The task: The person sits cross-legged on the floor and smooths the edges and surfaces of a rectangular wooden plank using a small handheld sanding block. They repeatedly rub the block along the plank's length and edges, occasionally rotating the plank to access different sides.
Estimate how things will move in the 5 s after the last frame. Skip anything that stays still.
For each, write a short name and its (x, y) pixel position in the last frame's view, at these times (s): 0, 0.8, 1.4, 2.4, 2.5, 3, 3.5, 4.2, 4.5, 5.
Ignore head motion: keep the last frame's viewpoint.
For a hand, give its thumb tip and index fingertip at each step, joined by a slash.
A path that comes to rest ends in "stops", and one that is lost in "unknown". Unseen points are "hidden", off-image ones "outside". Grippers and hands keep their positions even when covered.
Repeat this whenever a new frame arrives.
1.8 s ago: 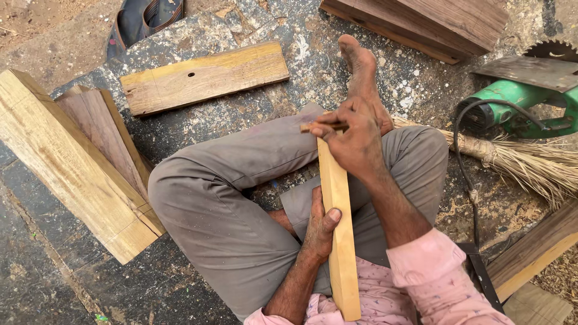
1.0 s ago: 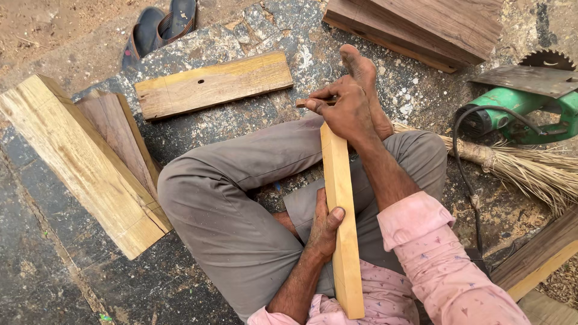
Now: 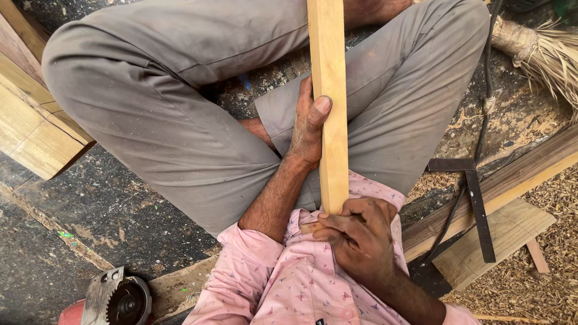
yellow wooden plank: (331, 99) (334, 91) (330, 100) (331, 133) (335, 133) (339, 123) (335, 125) (335, 124) stops
small brown sanding block: (321, 227) (323, 225) (394, 221) (393, 134) (391, 95) (320, 38) outside outside outside (316, 26)
left hand: (326, 107)/(326, 76) (331, 102)/(331, 75) (313, 94)/(342, 84) (338, 118)/(320, 76) (346, 118)/(321, 72) (347, 116)/(314, 63) (349, 116)/(314, 63) (343, 117)/(315, 64) (345, 115)/(316, 64) (347, 113)/(316, 61)
right hand: (316, 234)/(325, 217) (317, 220)/(326, 213) (395, 210)/(385, 201) (394, 142)/(385, 142) (404, 106)/(392, 94) (316, 50)/(324, 27) outside outside outside (313, 27)/(325, 5)

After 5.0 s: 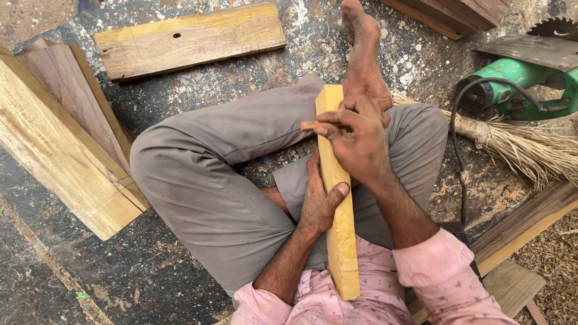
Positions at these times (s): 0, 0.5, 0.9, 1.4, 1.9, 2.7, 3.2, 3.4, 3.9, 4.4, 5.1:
yellow wooden plank: (338, 191) (336, 194) (336, 195) (332, 186) (334, 187) (338, 192) (335, 184) (335, 186) outside outside outside
wooden plank with a hole: (190, 41) (190, 41) (190, 41) (190, 41) (190, 41) (190, 41) (190, 41) (190, 41) (190, 41) (190, 41) (335, 138)
small brown sanding block: (319, 126) (319, 129) (345, 65) (329, 278) (324, 268) (331, 317) (399, 226) (364, 216) outside (290, 21) (393, 186)
left hand: (345, 186)/(318, 146) (344, 187)/(319, 146) (345, 188)/(318, 147) (338, 187)/(314, 147) (336, 187)/(315, 148) (334, 188)/(315, 152) (323, 179)/(331, 155) (317, 182)/(340, 155) (336, 178)/(356, 153) (335, 168)/(354, 156) (307, 171)/(314, 144)
right hand: (316, 127)/(324, 114) (316, 131)/(321, 117) (347, 68)/(347, 61) (333, 289)/(337, 271) (329, 274)/(332, 262) (338, 316)/(333, 309) (407, 234)/(377, 220) (338, 249)/(354, 201) (453, 31)/outside (296, 54)/(306, 28) (354, 206)/(375, 203)

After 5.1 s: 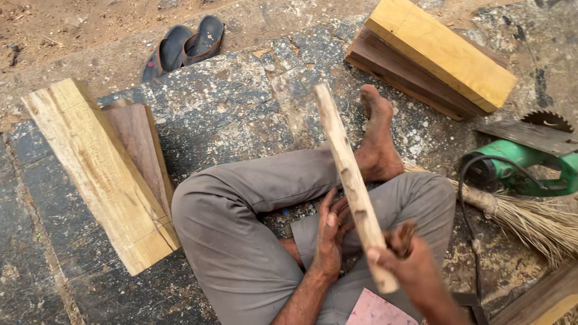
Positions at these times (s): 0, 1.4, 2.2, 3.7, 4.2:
wooden plank with a hole: (354, 188) (369, 243) (371, 239) (371, 244) (368, 234)
small brown sanding block: (406, 237) (399, 169) (359, 150) (360, 155) (363, 290)
left hand: (329, 217)/(333, 191) (370, 240)/(349, 191) (378, 244)/(350, 192) (377, 247)/(352, 197) (373, 243)/(346, 191)
right hand: (369, 253)/(389, 252) (410, 174)/(401, 171) (360, 154)/(363, 143) (362, 158)/(363, 149) (363, 290)/(366, 271)

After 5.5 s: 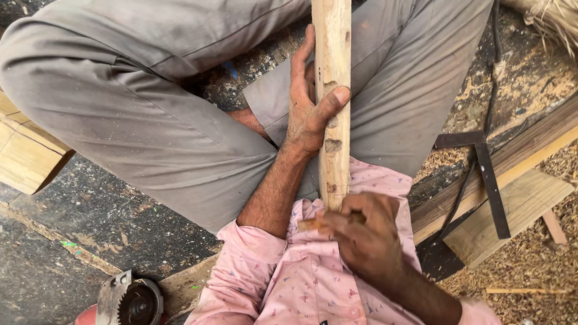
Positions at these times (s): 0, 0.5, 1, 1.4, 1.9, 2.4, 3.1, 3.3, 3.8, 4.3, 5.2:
wooden plank with a hole: (333, 90) (338, 90) (331, 84) (340, 125) (343, 104) (320, 109) (337, 110) (339, 106) (338, 107) (341, 110) (340, 79)
small brown sanding block: (316, 224) (320, 222) (326, 244) (416, 161) (406, 154) (396, 38) (311, 18) outside outside outside (333, 216)
left hand: (346, 96)/(309, 32) (350, 94)/(313, 33) (348, 87)/(314, 29) (325, 91)/(394, 134) (309, 83)/(325, 59) (319, 85)/(332, 64) (346, 87)/(326, 53) (350, 90)/(329, 52) (348, 91)/(329, 58) (350, 88)/(332, 55) (345, 80)/(325, 45)
right hand: (321, 219)/(317, 206) (329, 216)/(324, 209) (338, 248)/(341, 236) (405, 146)/(445, 127) (355, 174)/(372, 166) (413, 41)/(389, 46) (314, 23)/outside outside outside outside (334, 228)/(346, 205)

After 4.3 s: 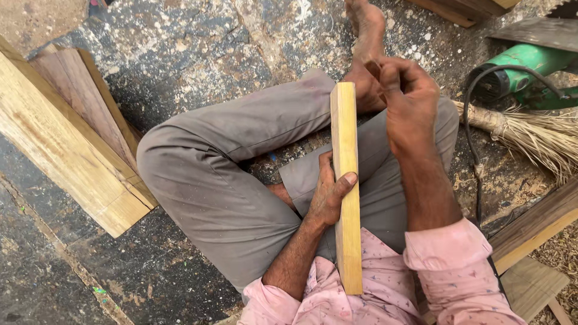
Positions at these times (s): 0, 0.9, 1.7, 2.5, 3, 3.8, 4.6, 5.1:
wooden plank with a hole: (347, 188) (344, 172) (342, 169) (344, 170) (355, 188) outside stops
pale wooden plank with a crack: (68, 149) (68, 149) (68, 149) (68, 149) (68, 149) (52, 175) (183, 195) (333, 232)
small brown sanding block: (377, 71) (344, 279) (334, 247) (343, 296) (387, 228) hidden (387, 187) (436, 235)
left hand: (352, 175)/(338, 149) (348, 168)/(332, 142) (344, 169)/(330, 147) (341, 166)/(334, 149) (336, 172)/(359, 147) (103, 186)/(38, 193) (213, 253)/(163, 227) (326, 256)/(337, 246)
right hand: (383, 70)/(377, 67) (345, 291)/(354, 269) (342, 263)/(347, 248) (345, 310)/(350, 296) (365, 237)/(391, 225) (372, 22)/outside (350, 191)/(358, 191) (401, 258)/(418, 244)

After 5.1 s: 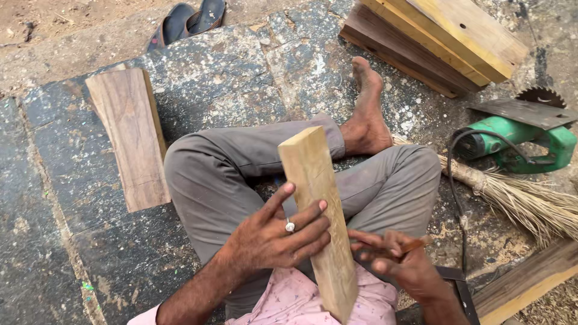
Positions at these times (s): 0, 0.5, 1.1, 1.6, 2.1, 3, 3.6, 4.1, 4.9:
pale wooden plank with a crack: (321, 221) (326, 218) (331, 220) (331, 215) (331, 214) (332, 212) (333, 211) (333, 209) (335, 191)
small brown sanding block: (411, 246) (368, 251) (374, 154) (326, 141) (324, 135) (324, 153) (364, 117) (323, 144) (337, 266)
left hand: (312, 239)/(322, 230) (319, 200)/(336, 188) (342, 201)/(318, 160) (341, 200)/(319, 162) (342, 200)/(322, 162) (342, 201)/(324, 163) (342, 197)/(320, 162) (340, 197)/(322, 166) (339, 188)/(318, 159)
right hand: (379, 263)/(395, 255) (340, 250)/(356, 257) (367, 147)/(361, 149) (331, 144)/(334, 133) (324, 132)/(329, 125) (324, 150)/(331, 140) (371, 107)/(365, 105) (322, 147)/(330, 137) (339, 275)/(345, 256)

